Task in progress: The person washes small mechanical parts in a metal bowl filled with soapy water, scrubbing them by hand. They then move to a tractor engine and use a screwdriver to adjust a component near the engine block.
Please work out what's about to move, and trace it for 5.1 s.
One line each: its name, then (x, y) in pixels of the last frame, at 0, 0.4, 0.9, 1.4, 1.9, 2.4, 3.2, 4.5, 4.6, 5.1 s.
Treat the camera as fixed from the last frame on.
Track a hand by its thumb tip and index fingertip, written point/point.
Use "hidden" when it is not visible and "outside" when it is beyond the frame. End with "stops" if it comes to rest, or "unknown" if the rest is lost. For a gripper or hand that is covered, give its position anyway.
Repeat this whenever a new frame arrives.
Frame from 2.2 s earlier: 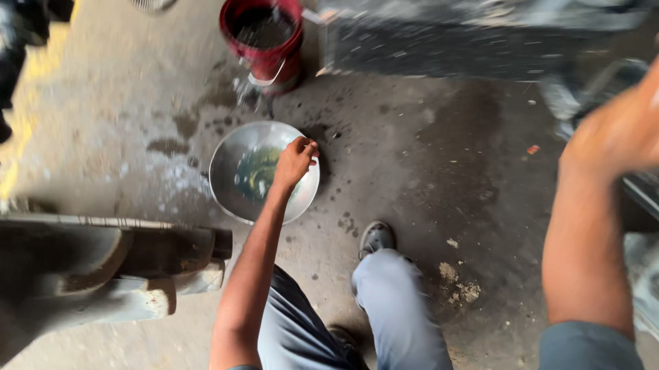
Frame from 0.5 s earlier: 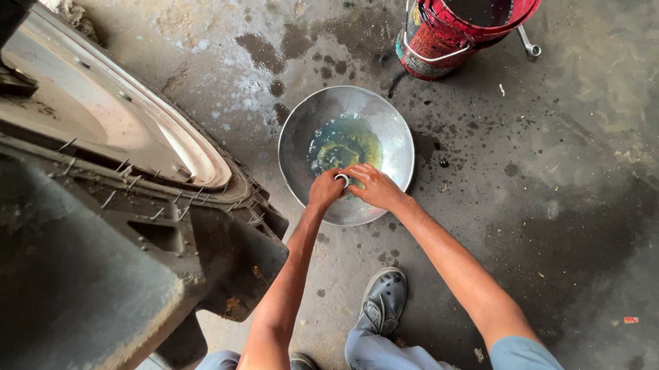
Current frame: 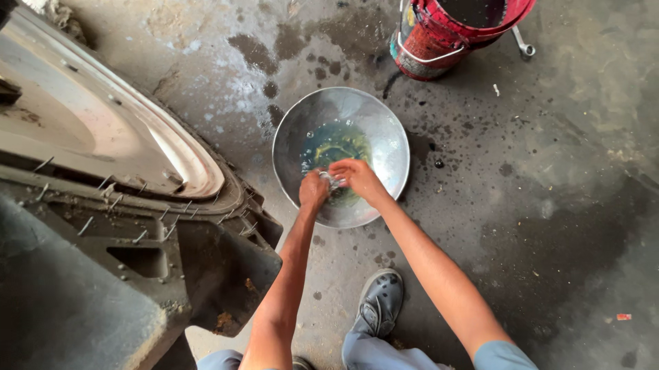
round metal bowl: (341, 157) (341, 157) (339, 164) (344, 173) (350, 184) (334, 182) stops
small metal cup fitting: (329, 181) (330, 177) (335, 178) (349, 177) (340, 195) (325, 184) (350, 173) (363, 182) (367, 177) (366, 193)
left hand: (326, 174)/(325, 167) (329, 174)/(327, 168) (333, 178)/(342, 171) (352, 178)/(351, 177) (343, 189)/(344, 198) (324, 172)/(328, 179) (345, 159)/(344, 168) (334, 160)/(336, 159) (335, 162)/(337, 158) (345, 174)/(346, 169)
right hand: (347, 178)/(334, 170) (346, 176)/(338, 172) (391, 169)/(401, 149) (393, 193)/(404, 177) (390, 202)/(394, 189) (354, 186)/(348, 178) (352, 182)/(359, 152) (363, 181)/(361, 172) (379, 178)/(368, 169) (354, 193)/(365, 183)

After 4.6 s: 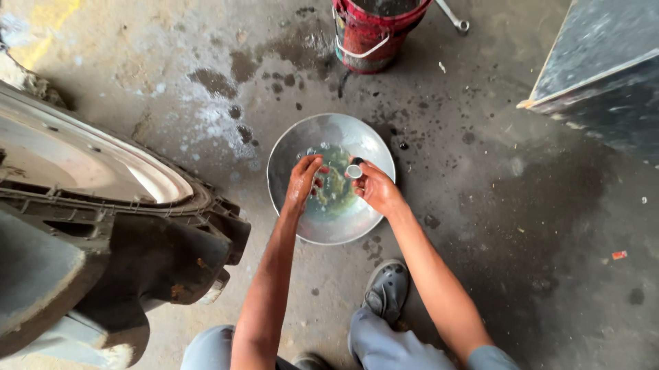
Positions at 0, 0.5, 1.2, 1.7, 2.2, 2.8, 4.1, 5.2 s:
small metal cup fitting: (354, 169) (355, 184) outside hidden hidden hidden hidden hidden
small white cylindrical filter: hidden hidden hidden hidden hidden (333, 167) (347, 164) (346, 168)
left hand: (319, 160)/(323, 158) (330, 169)/(332, 165) (364, 182)/(370, 174) (320, 168)/(329, 168) (322, 173)/(325, 166) (325, 171)/(330, 164) (338, 164)/(343, 155) (342, 166)/(341, 163)
right hand: (366, 167)/(355, 162) (344, 186)/(353, 175) outside (522, 303)/(520, 294) (346, 166)/(342, 165) (343, 164)/(340, 157) (350, 160)/(350, 162) (348, 160)/(350, 165)

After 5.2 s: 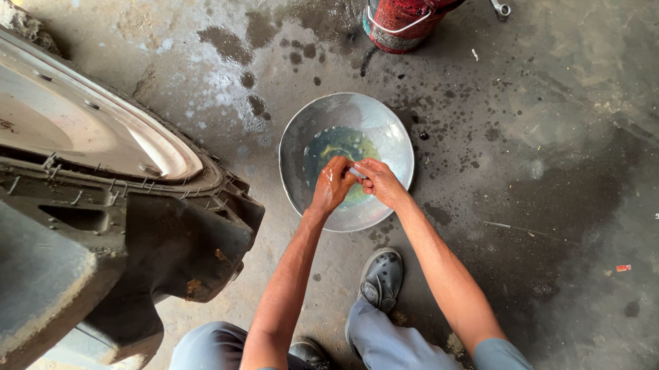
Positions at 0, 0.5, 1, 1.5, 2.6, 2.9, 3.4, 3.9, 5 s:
small white cylindrical filter: (355, 174) (356, 168) (350, 174) (357, 159) (353, 155) (333, 170) (331, 175) (338, 163) (329, 178)
left hand: (351, 172)/(350, 169) (349, 168)/(351, 166) (338, 164)/(341, 167) (346, 159)/(351, 156) (352, 157)/(351, 157) (330, 164)/(334, 170) (328, 166)/(330, 172) (330, 156)/(336, 161) (322, 171)/(326, 171)
right hand: (357, 164)/(359, 169) (358, 168)/(354, 165) (357, 173)/(350, 168) (361, 161)/(357, 152) (364, 151)/(361, 153) (375, 143)/(379, 144) (369, 156)/(367, 153) (339, 161)/(337, 158) (353, 164)/(347, 164)

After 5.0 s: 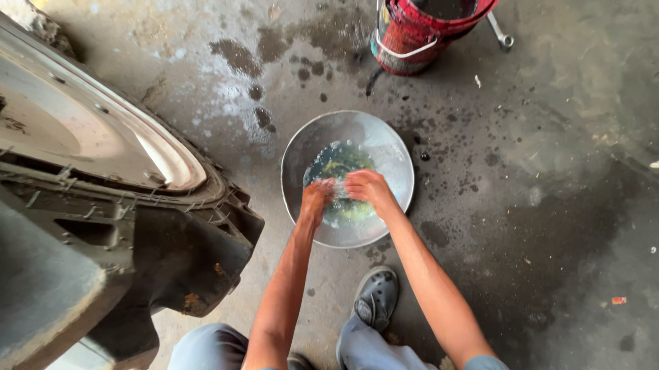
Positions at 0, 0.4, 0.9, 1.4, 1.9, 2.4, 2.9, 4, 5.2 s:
small white cylindrical filter: (334, 188) (327, 188) (326, 184) (339, 175) (354, 172) (372, 187) (343, 190) (366, 177) (360, 173)
left hand: (327, 181)/(331, 181) (323, 183)/(329, 183) (324, 177)/(329, 182) (331, 168)/(336, 173) (347, 166)/(354, 177) (327, 188)/(332, 197) (339, 184)/(346, 183) (316, 189)/(323, 186) (314, 177)/(318, 178)
right hand: (359, 177)/(352, 176) (350, 183)/(343, 180) (354, 176)/(347, 175) (342, 176)/(340, 169) (361, 170)/(358, 172) (373, 183)/(378, 182) (348, 182)/(344, 181) (362, 176)/(370, 175) (367, 168)/(372, 169)

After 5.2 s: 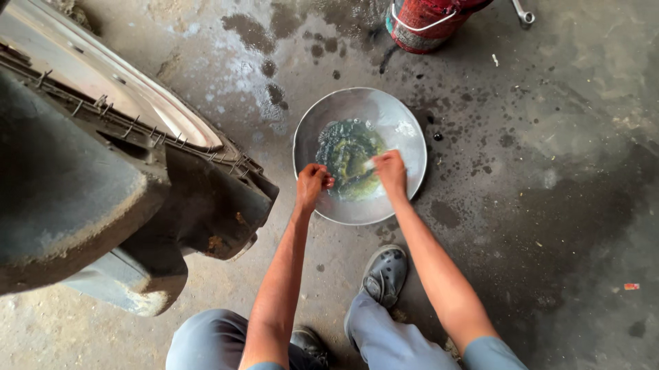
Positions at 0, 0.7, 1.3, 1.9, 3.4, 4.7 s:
small white cylindrical filter: (370, 164) (334, 196) (350, 164) (374, 158) (366, 153) (329, 188)
left hand: (323, 168)/(327, 169) (321, 167)/(325, 168) (325, 166)/(327, 160) (343, 158)/(348, 155) (361, 156)/(362, 142) (330, 183)/(336, 178)
right hand: (376, 159)/(382, 160) (341, 189)/(342, 187) (361, 158)/(363, 159) (384, 158)/(381, 153) (376, 158)/(372, 149) (347, 186)/(341, 180)

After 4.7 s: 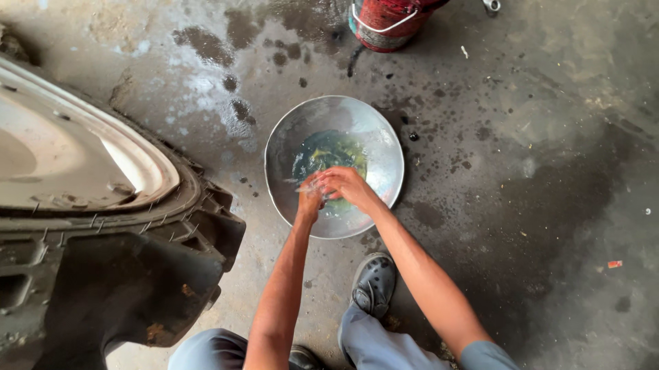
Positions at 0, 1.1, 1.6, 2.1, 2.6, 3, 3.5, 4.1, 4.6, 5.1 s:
small white cylindrical filter: (317, 187) hidden hidden hidden hidden hidden (337, 163) (346, 165) hidden hidden
right hand: (336, 184)/(328, 178) (348, 175)/(356, 171) (347, 173)/(350, 160) (350, 162)/(356, 162) (345, 166)/(349, 167) (343, 168)/(343, 164) (335, 169)/(340, 165) (337, 171)/(344, 165) (346, 171)/(345, 165) (342, 168)/(350, 171)

